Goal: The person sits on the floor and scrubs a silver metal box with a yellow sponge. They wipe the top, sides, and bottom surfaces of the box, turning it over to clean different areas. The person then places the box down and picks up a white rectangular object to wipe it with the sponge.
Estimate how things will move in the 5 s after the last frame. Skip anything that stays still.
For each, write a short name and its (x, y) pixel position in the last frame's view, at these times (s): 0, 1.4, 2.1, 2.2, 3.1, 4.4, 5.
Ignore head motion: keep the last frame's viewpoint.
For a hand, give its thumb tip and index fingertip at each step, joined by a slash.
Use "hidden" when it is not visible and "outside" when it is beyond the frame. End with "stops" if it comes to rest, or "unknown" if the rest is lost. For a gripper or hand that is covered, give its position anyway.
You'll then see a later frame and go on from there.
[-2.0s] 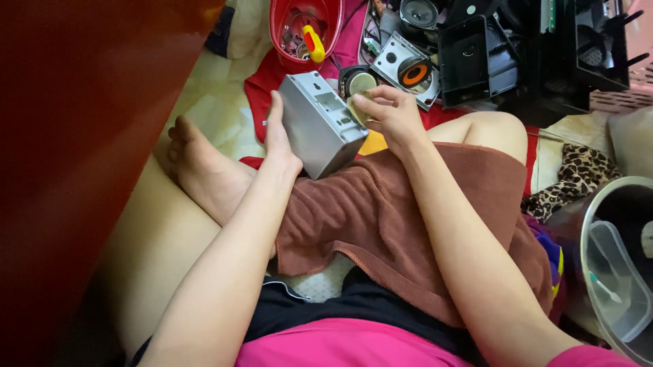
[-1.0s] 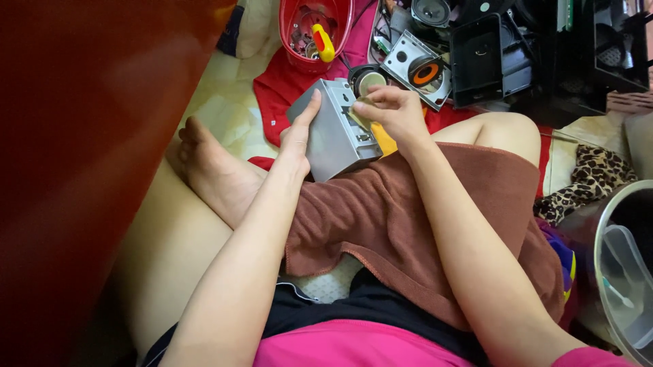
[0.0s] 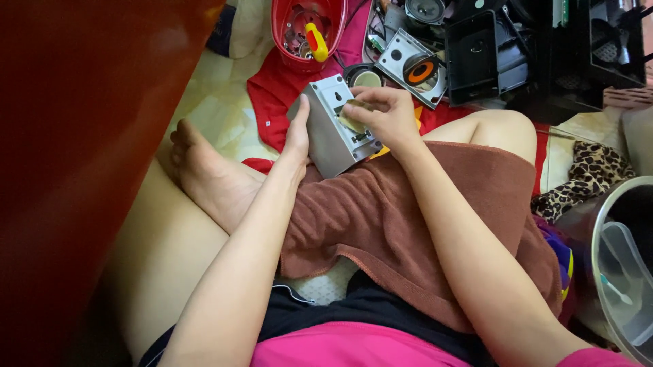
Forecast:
small yellow scrubbing sponge: (354, 118) (358, 125) (351, 123) (353, 120) (354, 117) (366, 107) (354, 117)
left hand: (307, 85)/(302, 111) (300, 96)/(304, 111) (304, 92)/(309, 112) (305, 97)/(309, 120) (307, 96)/(293, 96) stops
right hand: (345, 109)/(350, 104) (339, 115)/(356, 111) (340, 122)/(348, 113) (341, 117)/(349, 109) (342, 110)/(350, 104) (359, 95)/(368, 96) (347, 107)/(355, 102)

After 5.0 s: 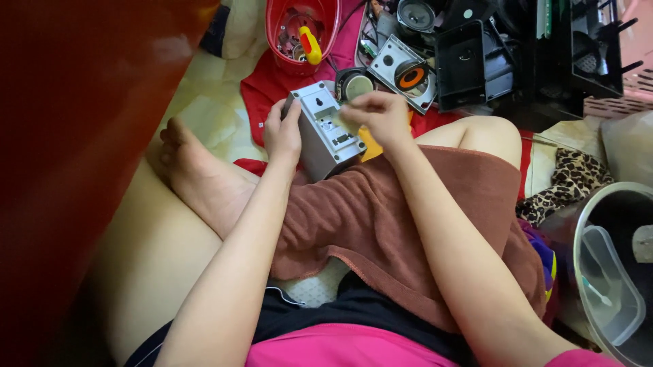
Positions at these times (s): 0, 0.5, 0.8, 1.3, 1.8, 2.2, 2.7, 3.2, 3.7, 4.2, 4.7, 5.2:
small yellow scrubbing sponge: (349, 118) (360, 115) (357, 116) (361, 90) (310, 94) (313, 92) (311, 92) (313, 92) (312, 92) (315, 96) stops
right hand: (342, 108)/(350, 104) (350, 102)/(360, 103) (347, 114)/(357, 111) (359, 85)/(365, 83) (314, 89)/(326, 94) (316, 90)/(328, 94) (313, 90)/(325, 96) (317, 88)/(328, 96) (316, 90)/(326, 95) (322, 92)/(332, 99) (319, 95)/(328, 100) (324, 95)/(331, 100)

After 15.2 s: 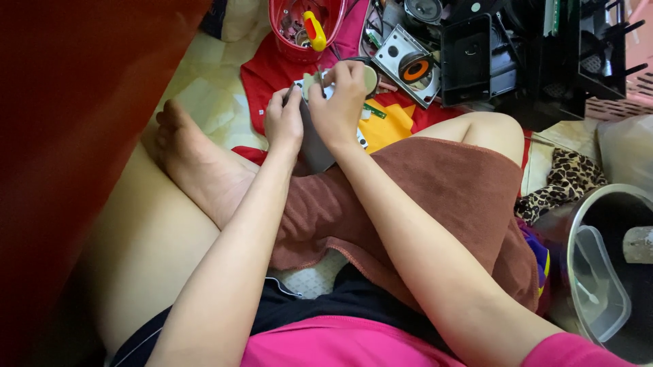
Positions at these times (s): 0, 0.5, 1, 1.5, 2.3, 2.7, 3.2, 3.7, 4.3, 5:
small yellow scrubbing sponge: (312, 81) (316, 83) (319, 84) (324, 89) (327, 89) (312, 84) (311, 85) (318, 84) stops

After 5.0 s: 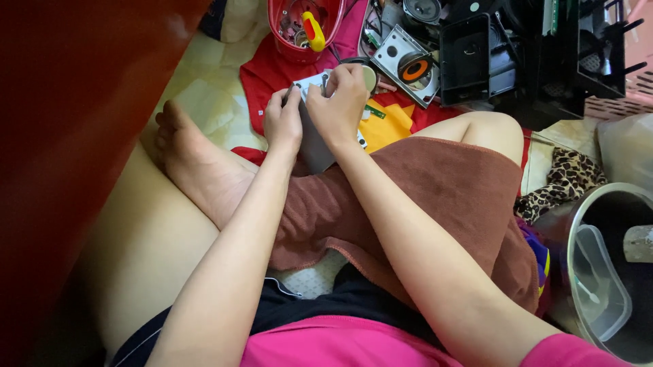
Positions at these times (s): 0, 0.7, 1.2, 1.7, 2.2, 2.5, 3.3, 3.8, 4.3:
silver speaker box: (321, 121) (321, 124) (321, 117) (388, 48) (402, 6) outside (414, 34) (421, 22) outside
small yellow scrubbing sponge: (321, 87) (325, 90) (326, 77) (440, 34) (486, 81) (481, 89) (496, 44) (492, 44) (486, 63)
left hand: (294, 89)/(293, 92) (290, 91)/(287, 100) (284, 93)/(285, 117) (412, 24)/(391, 7) outside outside outside outside outside
right hand: (319, 88)/(329, 92) (319, 88)/(330, 94) (330, 77)/(336, 84) (439, 30)/(449, 34) (489, 85)/(499, 86) (483, 92)/(490, 96) (491, 46)/(500, 46) (491, 47)/(507, 51) (489, 66)/(495, 79)

